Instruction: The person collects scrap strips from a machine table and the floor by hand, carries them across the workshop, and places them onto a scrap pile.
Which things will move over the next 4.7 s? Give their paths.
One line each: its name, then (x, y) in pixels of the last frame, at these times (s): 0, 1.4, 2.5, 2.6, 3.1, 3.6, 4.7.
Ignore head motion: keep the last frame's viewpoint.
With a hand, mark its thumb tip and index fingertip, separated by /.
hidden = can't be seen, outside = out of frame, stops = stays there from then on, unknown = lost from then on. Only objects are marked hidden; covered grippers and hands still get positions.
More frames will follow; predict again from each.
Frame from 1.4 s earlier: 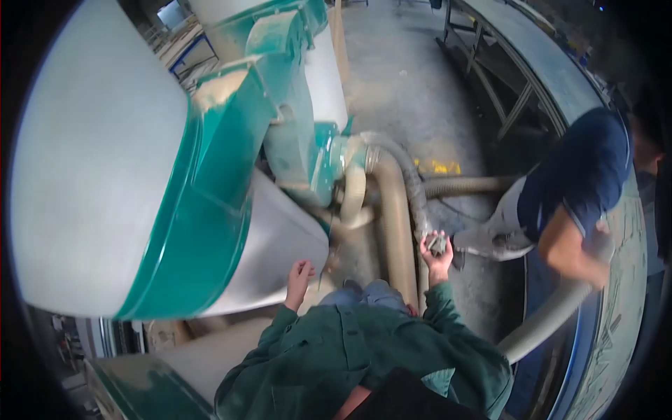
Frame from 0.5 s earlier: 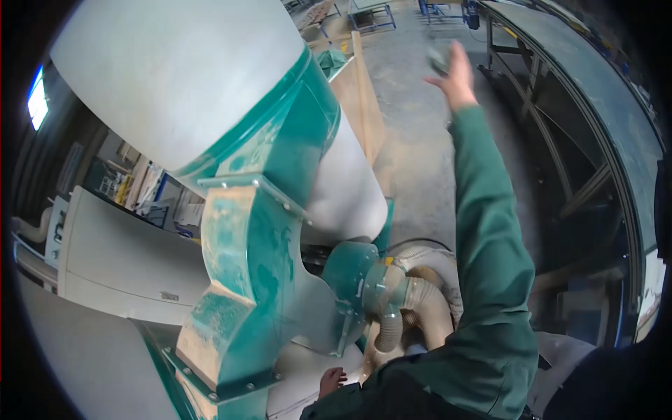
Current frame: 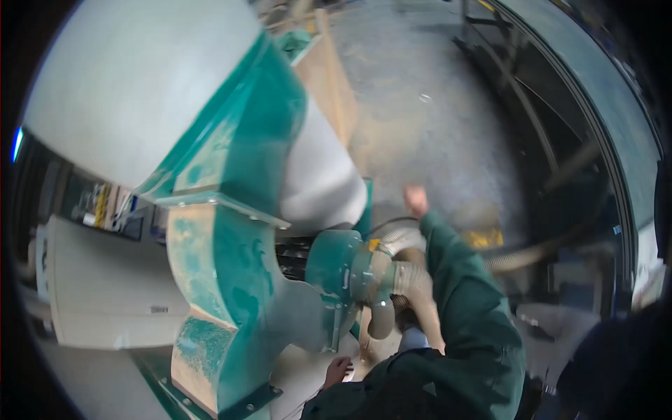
left hand: (347, 359)/(349, 360) outside outside outside outside outside unknown
right hand: (401, 195)/(401, 193) outside outside outside outside outside unknown

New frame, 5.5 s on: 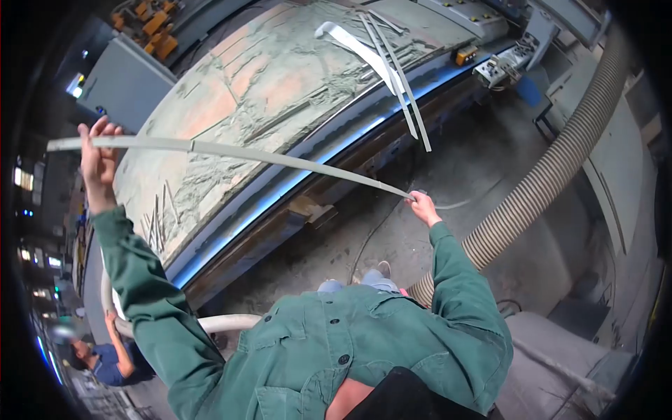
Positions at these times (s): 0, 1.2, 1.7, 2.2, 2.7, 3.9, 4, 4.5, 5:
long flexible gray strip: (294, 163) (444, 56) (309, 75) (266, 33) (307, 84) stops
bundle of scrap strips: (158, 218) (158, 218) (158, 218) (158, 218) (146, 235) (157, 219) (157, 219) (160, 226) (189, 190)
few short gray strips: hidden (166, 209) (166, 209) (166, 209) (165, 208) (184, 149) (184, 150) (177, 166) hidden
left hand: (82, 130)/(105, 121) (382, 67)/(388, 66) (229, 50)/(252, 49) (170, 169)/(168, 172) (158, 227)/(142, 235) (163, 228)/(154, 229) (162, 229)/(153, 228) (160, 223)/(157, 225) (187, 190)/(201, 186)
right hand: (409, 200)/(408, 200) outside (312, 125)/(312, 118) (281, 64)/(290, 64) (171, 201)/(165, 206) (187, 155)/(192, 144) (189, 154)/(191, 145) (174, 169)/(178, 170) (174, 181)/(191, 174)

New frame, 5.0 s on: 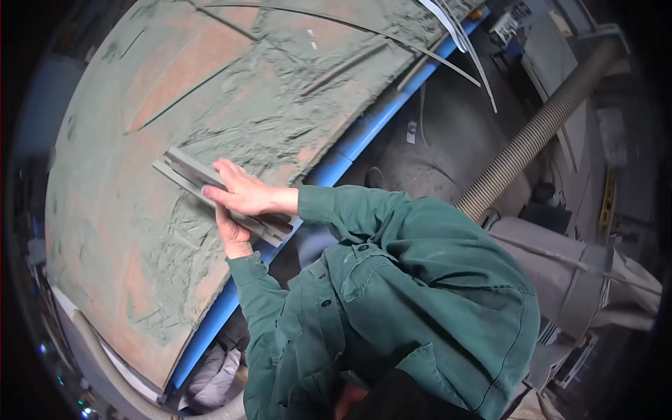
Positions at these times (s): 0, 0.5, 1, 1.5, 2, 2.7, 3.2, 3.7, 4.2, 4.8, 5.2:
long flexible gray strip: (357, 26) (357, 26) (357, 26) (357, 26) (357, 26) (357, 26) (357, 26) (357, 26) (357, 26) (351, 45) (359, 60)
bundle of scrap strips: (220, 196) (384, 137) (450, 136) (448, 145) (433, 152) (458, 161) (529, 163) (521, 137) (394, 119) (337, 120) (342, 99)
long thin gray strip: (423, 163) (423, 163) (423, 163) (423, 163) (423, 163) (431, 166) (474, 135) (531, 91) (392, 2) (343, 42) (354, 58)
left hand: (215, 197)/(227, 181) (389, 154)/(377, 143) (447, 146)/(443, 145) (445, 149)/(439, 148) (433, 152)/(432, 154) (458, 167)/(460, 172) (539, 179)/(537, 179) (527, 146)/(527, 139) (397, 113)/(392, 97) (334, 115)/(335, 102) (345, 87)/(341, 79)
right hand: (207, 194)/(218, 167) (410, 143)/(404, 117) (463, 137)/(465, 131) (454, 147)/(454, 143) (438, 148)/(431, 151) (436, 173)/(435, 172) (508, 139)/(504, 134) (527, 103)/(524, 105) (415, 26)/(411, 23) (377, 47)/(372, 35) (387, 64)/(377, 54)

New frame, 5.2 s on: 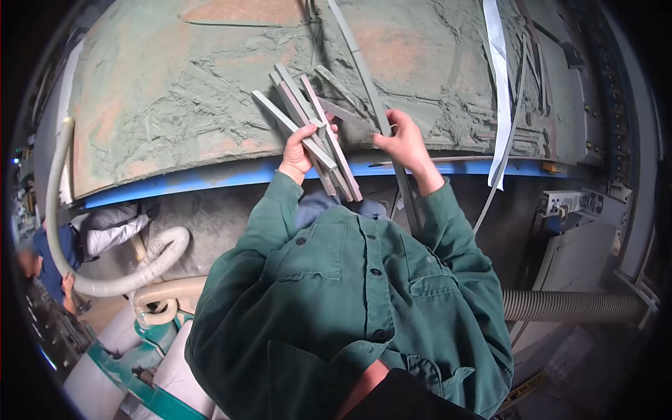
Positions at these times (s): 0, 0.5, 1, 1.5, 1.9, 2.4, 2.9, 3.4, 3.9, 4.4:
long flexible gray strip: (378, 110) (342, 119) (462, 240) (462, 240) (462, 240) (462, 240) (462, 240) (416, 86) (418, 115) (421, 106)
bundle of scrap strips: (308, 133) (330, 137) (385, 176) (415, 227) (415, 217) (397, 219) (405, 241) (388, 148) (429, 124) (435, 118)
long thin gray strip: (373, 105) (341, 106) (411, 147) (411, 147) (411, 147) (411, 147) (411, 147) (416, 71) (431, 85) (428, 66)
thin gray strip: hidden (397, 208) (397, 208) (397, 208) (396, 206) (450, 227) (537, 202) (422, 78) (440, 99) (439, 83)
long narrow gray strip: (510, 136) (510, 136) (510, 136) (510, 136) (510, 136) (510, 136) (510, 136) (510, 136) (510, 136) (505, 122)
short brown-edged strip: (344, 97) (338, 138) hidden hidden hidden hidden hidden hidden hidden hidden
left hand: (312, 126)/(326, 115) (323, 124)/(342, 111) (380, 168)/(397, 146) (416, 221)/(428, 207) (421, 194)/(425, 180) (401, 220)/(405, 198) (405, 244)/(415, 207) (383, 139)/(397, 117) (424, 111)/(434, 97) (435, 107)/(446, 96)
right hand: (375, 136)/(380, 120) (370, 172)/(375, 156) (529, 210)/(532, 204) (415, 233)/(414, 233) (394, 214)/(393, 213) (421, 245)/(421, 242) (516, 236)/(519, 226) (428, 129)/(437, 120) (458, 166)/(461, 148) (511, 103)/(520, 100)

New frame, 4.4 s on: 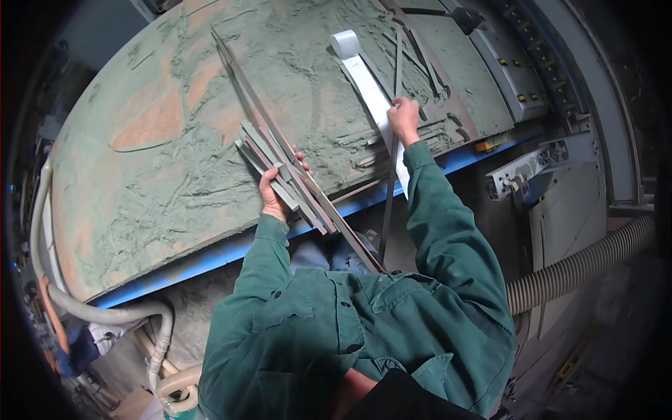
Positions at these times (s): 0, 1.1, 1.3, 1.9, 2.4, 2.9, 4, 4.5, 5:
long flexible gray strip: (294, 163) (344, 117) hidden hidden hidden hidden hidden hidden hidden
bundle of scrap strips: (286, 176) (343, 120) (353, 118) (358, 104) (365, 105) (369, 113) (362, 101) (357, 102) (356, 95)
curled white tape strip: (373, 100) (354, 71) (347, 76) (366, 88) (371, 90) (364, 99) (359, 81) (350, 83) (351, 81)
long narrow gray strip: (396, 131) (379, 105) (374, 124) hidden hidden hidden hidden hidden hidden
short dusty offcut sticks: (425, 65) (425, 65) (425, 65) (421, 59) (380, 83) (377, 79) hidden hidden hidden
left hand: (275, 169)/(295, 148) (337, 109)/(350, 99) (342, 105)/(350, 103) (356, 96)/(369, 90) (357, 94)/(369, 90) (355, 99)/(370, 92) (360, 98)/(374, 93) (352, 101)/(366, 96) (350, 104)/(368, 98)
right hand: (389, 110)/(400, 100) (369, 103)/(373, 101) (355, 117)/(372, 98) (425, 77)/(434, 72) (393, 108)/(389, 97) (403, 120)/(401, 108) (399, 122)/(387, 103) (384, 133)/(378, 108) (377, 128)/(372, 101)

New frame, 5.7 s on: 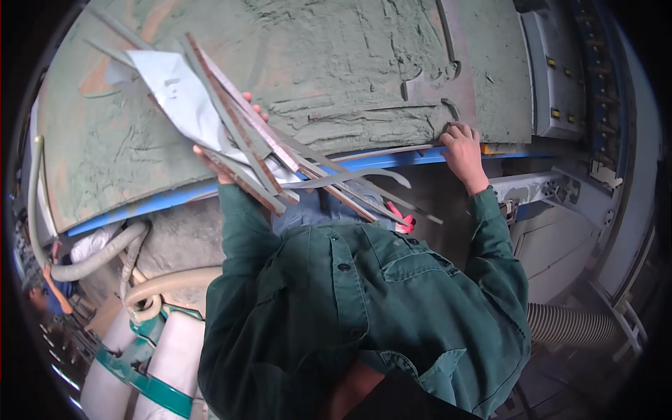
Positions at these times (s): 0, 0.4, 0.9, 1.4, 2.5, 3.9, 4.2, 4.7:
bundle of scrap strips: (236, 142) (209, 227) (235, 300) (260, 319) (312, 359) (272, 374) (247, 379) (197, 372)
curled white tape strip: (189, 107) (161, 220) (203, 305) (236, 333) (295, 380) (262, 388) (235, 391) (191, 382)
large notched brown offcut board: (460, 52) (428, 49) (428, 64) outside (335, 90) (218, 331) (205, 340) (176, 336)
left hand: (193, 154)/(227, 93) (184, 260)/(187, 190) (226, 327)/(214, 279) (266, 340)/(240, 316) (314, 378)/(292, 361) (278, 387)/(259, 372) (249, 391)/(234, 377) (200, 383)/(188, 370)
right hand: (443, 149)/(445, 141) (408, 156)/(419, 151) (396, 132)/(407, 125) (413, 40)/(425, 38) (356, 39)/(344, 33) (242, 328)/(246, 323) (228, 339)/(232, 335) (190, 334)/(191, 330)

